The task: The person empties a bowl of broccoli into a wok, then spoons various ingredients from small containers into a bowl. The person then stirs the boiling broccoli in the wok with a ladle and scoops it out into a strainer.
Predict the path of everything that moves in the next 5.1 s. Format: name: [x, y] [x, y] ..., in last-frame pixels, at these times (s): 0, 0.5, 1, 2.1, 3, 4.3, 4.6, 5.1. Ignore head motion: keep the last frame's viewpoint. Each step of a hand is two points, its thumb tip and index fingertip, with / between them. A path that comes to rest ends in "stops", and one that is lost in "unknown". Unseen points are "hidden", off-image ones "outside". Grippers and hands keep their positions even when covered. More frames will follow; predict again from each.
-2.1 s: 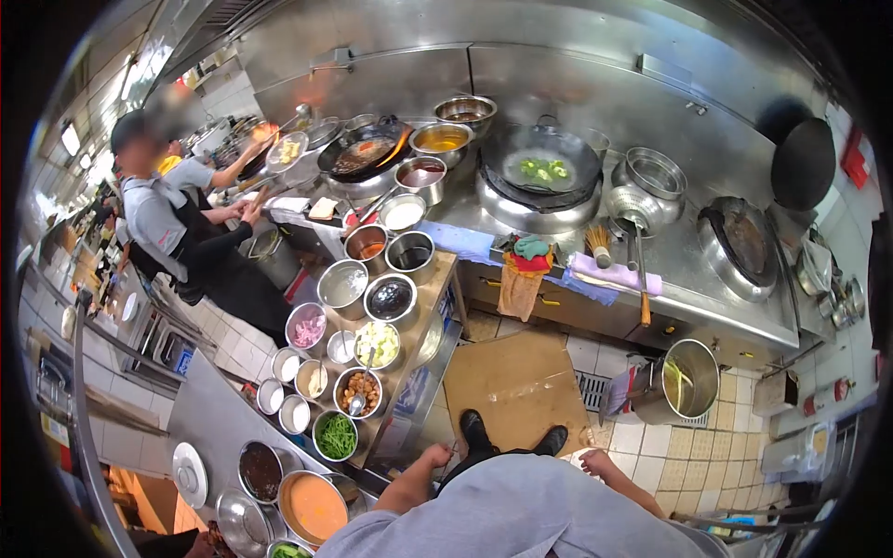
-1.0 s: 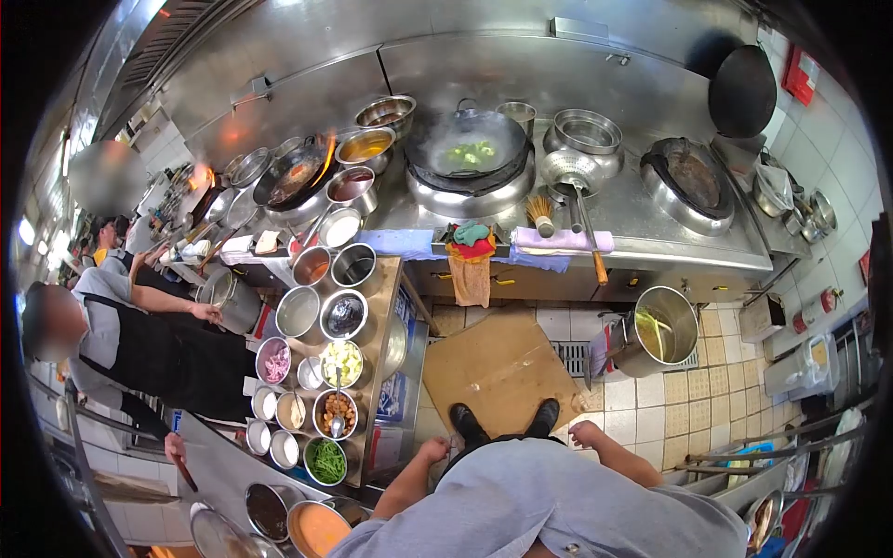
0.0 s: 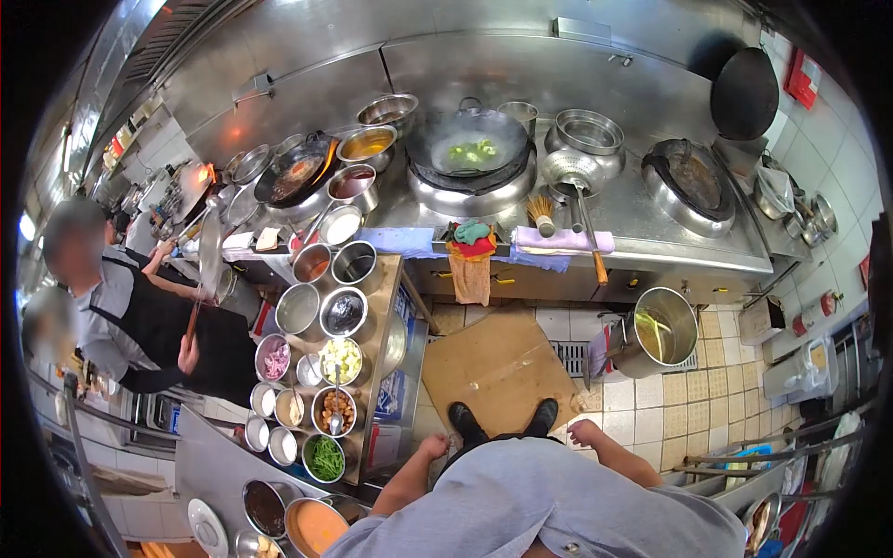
left hand: [450, 440]/[448, 447] [479, 414]/[482, 421] [500, 421]/[532, 380] [496, 489]/[523, 417] [487, 464]/[420, 409] [473, 505]/[519, 460] [503, 492]/[527, 460] [518, 442]/[520, 412]
right hand: [570, 436]/[564, 433] [538, 405]/[545, 382] [498, 428]/[473, 384] [443, 388]/[442, 393] [442, 407]/[448, 405] [487, 474]/[452, 482] [484, 456]/[444, 480] [489, 438]/[455, 433]

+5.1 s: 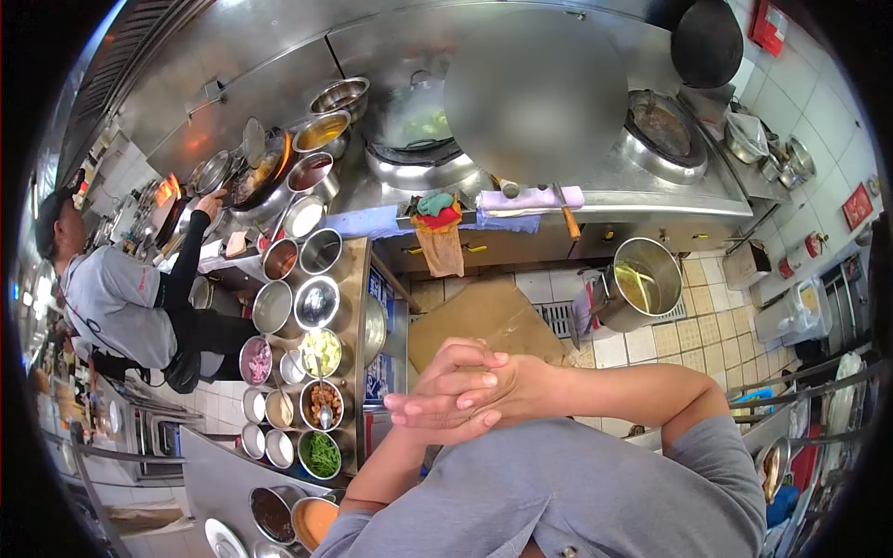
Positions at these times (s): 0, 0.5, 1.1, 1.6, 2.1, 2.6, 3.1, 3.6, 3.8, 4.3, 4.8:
long steel ladle with wooden handle: [562, 202] [562, 202] [562, 202] [562, 202] [562, 202] [562, 202] [562, 202] [562, 202] [562, 202] [562, 202] [547, 146]
left hand: [495, 413]/[489, 380] [483, 360]/[485, 316] [444, 411]/[441, 407] [477, 380]/[485, 373] [512, 417]/[526, 347] [522, 441]/[551, 445] [521, 424]/[541, 401] [491, 367]/[490, 361] [557, 445]/[566, 427] [628, 355]/[629, 345] [446, 383]/[442, 380]
right hand: [467, 412]/[430, 410] [783, 210]/[729, 114] [816, 253]/[801, 190] [662, 367]/[614, 285] [502, 416]/[503, 409] [512, 445]/[488, 450] [510, 422]/[509, 415] [490, 392]/[488, 385] [534, 382]/[533, 380] [577, 370]/[573, 379] [559, 181]/[562, 182]

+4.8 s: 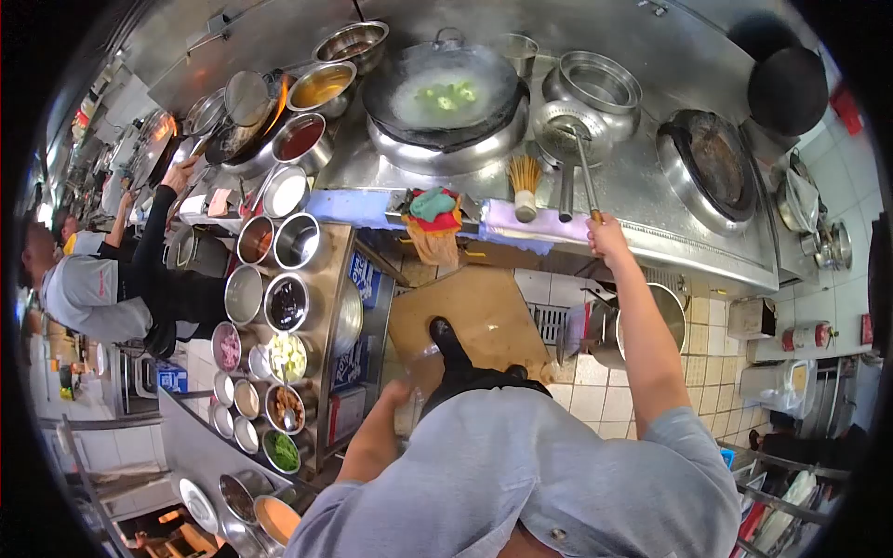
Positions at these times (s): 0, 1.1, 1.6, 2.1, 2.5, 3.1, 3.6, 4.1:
long steel ladle with wooden handle: [585, 174] [474, 69] [436, 110] [523, 139] [483, 108] [450, 109] [461, 95] [459, 98]
left hand: [413, 395]/[411, 388] [381, 337]/[385, 340] [392, 328]/[393, 333] [391, 327]/[394, 330] [384, 321]/[387, 323] [380, 345]/[385, 347] [387, 321]/[389, 322] [383, 330]/[385, 329]
right hand: [588, 222]/[590, 222] [490, 117]/[490, 116] [474, 149]/[476, 131] [566, 175]/[557, 147] [523, 161]/[526, 148] [475, 149]/[476, 147] [483, 144]/[485, 137] [483, 139]/[487, 130]

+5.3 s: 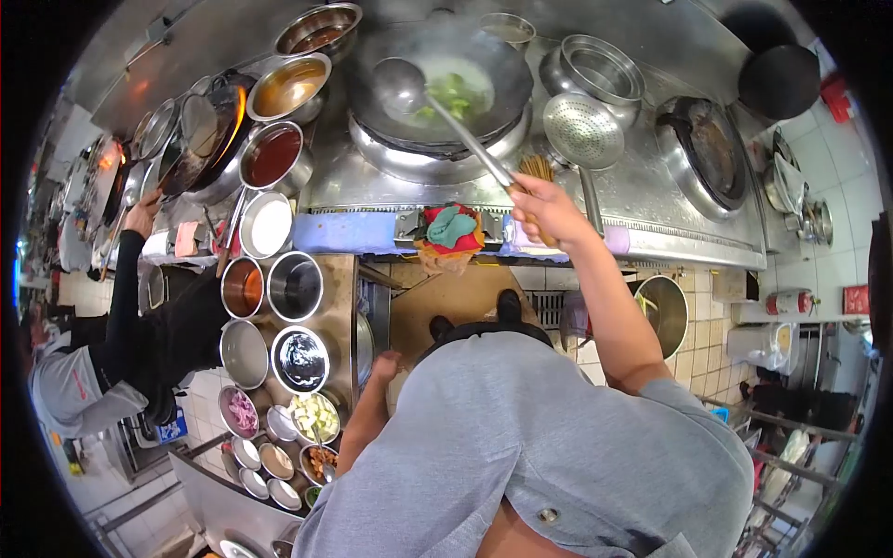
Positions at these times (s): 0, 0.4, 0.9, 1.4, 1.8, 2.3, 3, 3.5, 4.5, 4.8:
long steel ladle with wooden handle: [458, 128] [573, 178] [595, 212] [603, 254] hidden hidden hidden hidden hidden hidden
steel bowl of pale yellow slices: hidden hidden hidden hidden outside outside [414, 546] [403, 539] [382, 525] [376, 527]
large steel spoon: [326, 463] [326, 463] [326, 463] [326, 463] [326, 463] [326, 463] [325, 458] [302, 483] [307, 467] [312, 463]
left hand: [400, 355]/[399, 355] [400, 346]/[402, 345] [410, 354]/[410, 352] [480, 405]/[478, 406] [504, 530]/[502, 523] [578, 546]/[578, 548] [447, 543]/[442, 541] unknown
right hand: [514, 197]/[506, 176] [583, 210]/[590, 194] [599, 256]/[597, 257] [568, 170]/[558, 166] [460, 420]/[454, 422] [468, 551]/[466, 550] [317, 433]/[306, 436] [282, 488]/[285, 484] [280, 457]/[290, 459] [284, 451]/[293, 453]

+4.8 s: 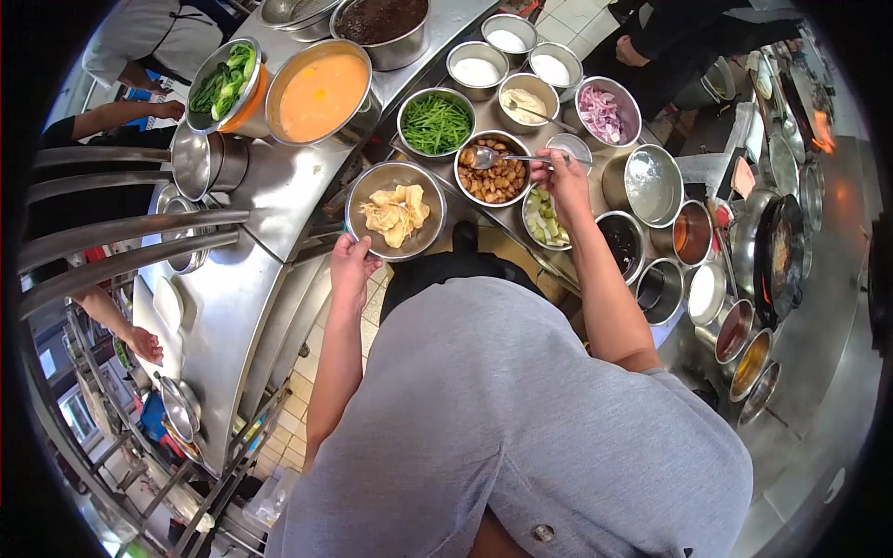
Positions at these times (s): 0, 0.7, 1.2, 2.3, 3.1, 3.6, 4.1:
steel bowl of pale yellow slices: [395, 211] [400, 199] [412, 197] [407, 207] [435, 207] [422, 206] [416, 203]
large steel spoon: [508, 158] [503, 166] [535, 145] [513, 160] stops
left hand: [367, 236]/[367, 238] [374, 222]/[373, 223] [383, 220]/[386, 212] [376, 227]/[376, 229] [396, 221]/[397, 220] [383, 222]/[383, 224] [384, 220]/[381, 223]
right hand: [556, 152]/[541, 154] [559, 160]/[545, 161] [585, 130]/[572, 134] [562, 211]/[550, 196] [559, 176]/[558, 150] [590, 193]/[592, 189] [590, 191]/[597, 191]

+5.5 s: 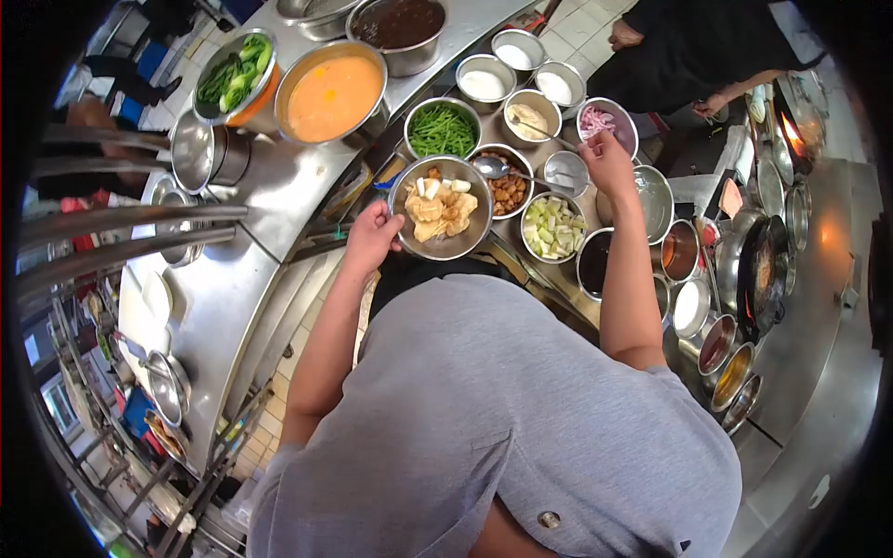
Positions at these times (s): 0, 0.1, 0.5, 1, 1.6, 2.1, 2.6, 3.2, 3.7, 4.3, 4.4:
steel bowl of pale yellow slices: [440, 208] [439, 207] [419, 210] [416, 201] [433, 187] [429, 158] [414, 185] [427, 144] [466, 132] [454, 125] [459, 115]
small steel seasoning spoon: [539, 131] [539, 131] [534, 114] [552, 119] [565, 131] [535, 121] [497, 83] [509, 71] [580, 93] [580, 87] [577, 79]
left hand: [402, 218]/[398, 221] [402, 218]/[397, 222] [380, 225]/[377, 228] [378, 217]/[376, 219] [394, 202]/[389, 208] [394, 174]/[388, 178] [377, 204]/[373, 210] [392, 162]/[388, 169] [421, 148]/[415, 154] [416, 143]/[410, 148] [425, 132]/[420, 137]
right hand: [583, 146]/[593, 147] [572, 144]/[588, 145] [549, 113]/[548, 110] [577, 118]/[575, 117] [598, 135]/[591, 137] [586, 128]/[578, 124] [519, 79]/[515, 79] [565, 85]/[555, 79] [607, 95]/[603, 95] [616, 98]/[610, 95] [626, 101]/[618, 97]

